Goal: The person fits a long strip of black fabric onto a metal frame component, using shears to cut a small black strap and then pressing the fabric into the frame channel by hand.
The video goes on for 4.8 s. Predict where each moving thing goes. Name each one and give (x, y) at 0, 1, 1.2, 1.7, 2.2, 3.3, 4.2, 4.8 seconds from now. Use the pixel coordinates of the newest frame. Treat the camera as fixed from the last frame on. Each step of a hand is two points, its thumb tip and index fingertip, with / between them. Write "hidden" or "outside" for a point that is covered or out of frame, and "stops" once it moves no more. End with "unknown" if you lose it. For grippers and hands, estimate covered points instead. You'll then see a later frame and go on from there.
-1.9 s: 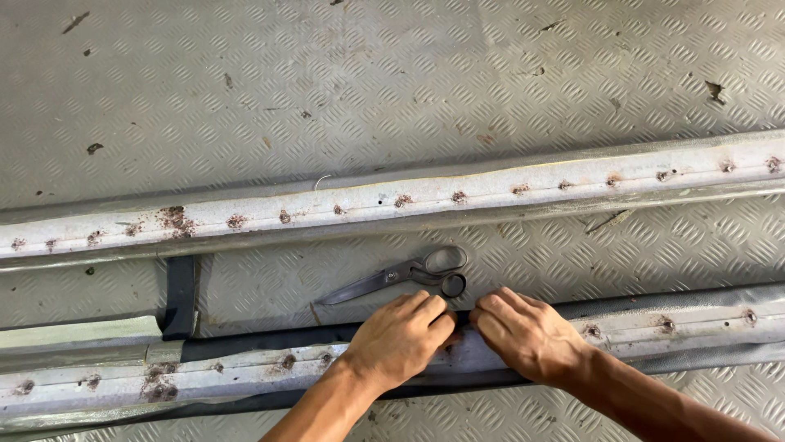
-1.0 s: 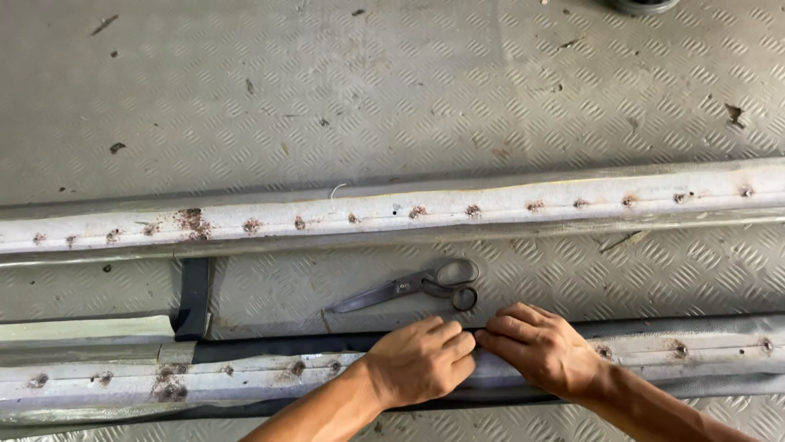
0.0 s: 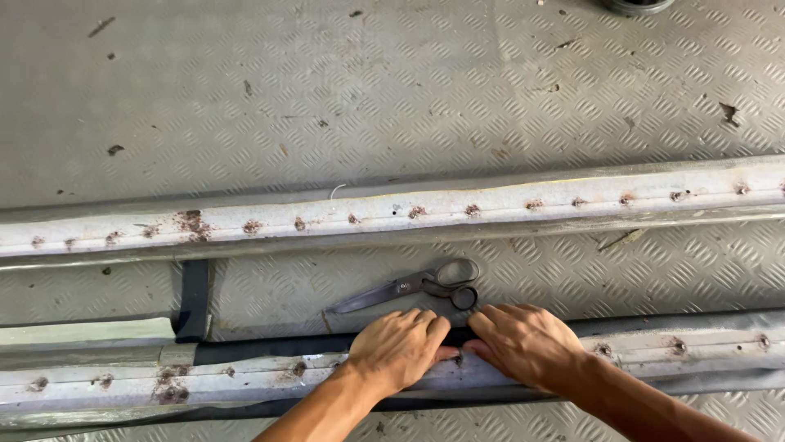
long black fabric strip: (459, 335) (408, 339) (406, 338) (407, 337) (387, 338) (425, 341) (532, 342) (614, 334)
left hand: (458, 352)/(432, 333) (386, 355)/(367, 334) (386, 365)/(369, 329) (411, 362)/(384, 336) (348, 357)/(335, 336) (404, 367)/(382, 335) (649, 382)/(643, 320) (603, 345)/(584, 330)
right hand: (468, 347)/(482, 330) (428, 346)/(448, 335) (433, 344)/(452, 335) (421, 342)/(446, 331) (430, 351)/(414, 314) (462, 362)/(455, 325) (666, 360)/(658, 339) (646, 342)/(649, 324)

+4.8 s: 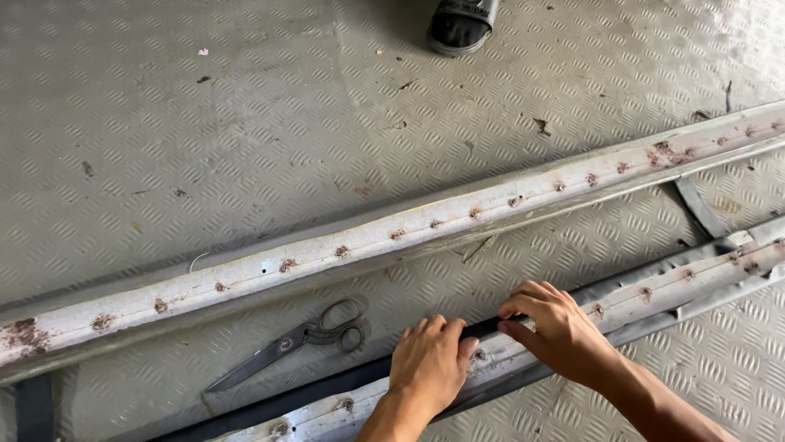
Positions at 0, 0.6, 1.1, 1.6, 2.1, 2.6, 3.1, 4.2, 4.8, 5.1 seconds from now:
long black fabric strip: (481, 328) (485, 329) (481, 331) (482, 330) (494, 327) (507, 329) (491, 321) (497, 326) (471, 338) (468, 340)
left hand: (474, 341)/(461, 331) (475, 343)/(461, 334) (479, 351)/(460, 330) (475, 342)/(461, 331) (474, 337)/(478, 325) (484, 327)/(484, 325) (479, 317)/(480, 316) (480, 361)/(482, 350) (456, 350)/(452, 336) (464, 359)/(457, 335)
right hand: (504, 329)/(504, 312) (511, 331)/(510, 314) (513, 334)/(506, 311) (516, 336)/(504, 316) (519, 337)/(508, 319) (510, 322)/(510, 313) (501, 319)/(500, 314) (520, 357)/(505, 330) (491, 340)/(487, 320) (482, 355)/(473, 328)

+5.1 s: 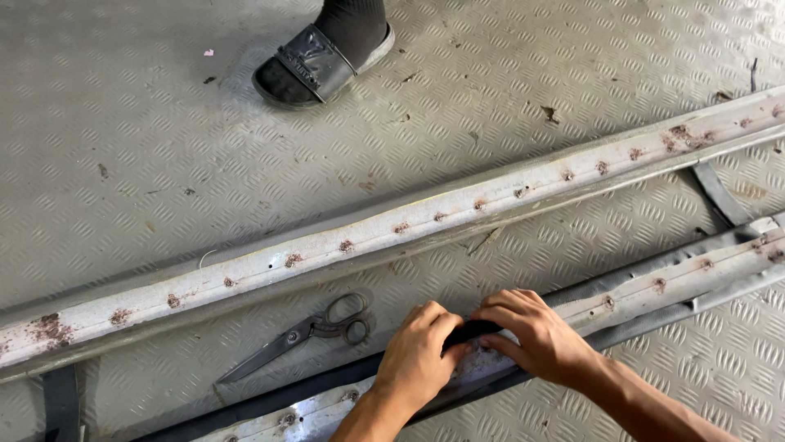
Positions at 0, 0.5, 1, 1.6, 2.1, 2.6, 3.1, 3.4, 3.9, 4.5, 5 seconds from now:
long black fabric strip: (471, 330) (465, 329) (479, 326) (475, 325) (469, 327) (506, 319) (526, 310) (526, 311) (524, 310) (520, 316) (457, 396)
left hand: (467, 349)/(460, 326) (467, 343)/(460, 331) (463, 340)/(463, 338) (462, 340)/(459, 340) (473, 341)/(454, 336) (474, 343)/(451, 337) (517, 319)/(500, 320) (513, 323)/(503, 310) (520, 323)/(504, 315) (508, 338)/(504, 304) (432, 435)/(422, 413)
right hand: (485, 346)/(475, 319) (482, 334)/(476, 320) (485, 336)/(482, 316) (493, 344)/(482, 326) (495, 358)/(482, 333) (556, 310)/(552, 281) (539, 314)/(534, 295) (539, 315)/(533, 298) (543, 316)/(531, 293) (541, 352)/(534, 298) (488, 417)/(483, 384)

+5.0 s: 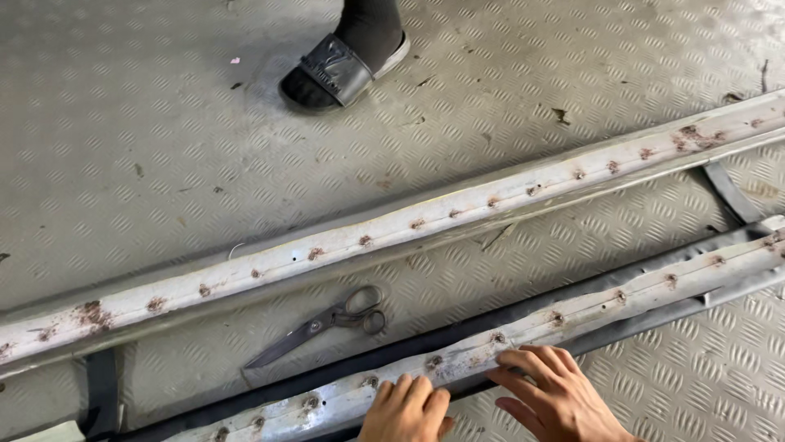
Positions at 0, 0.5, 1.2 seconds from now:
long black fabric strip: (472, 384) (475, 385) (475, 401)
left hand: (448, 422)/(438, 400) (457, 415)/(449, 398) (466, 413)/(458, 410)
right hand: (502, 404)/(497, 372) (494, 401)/(496, 381) (500, 414)/(495, 394)

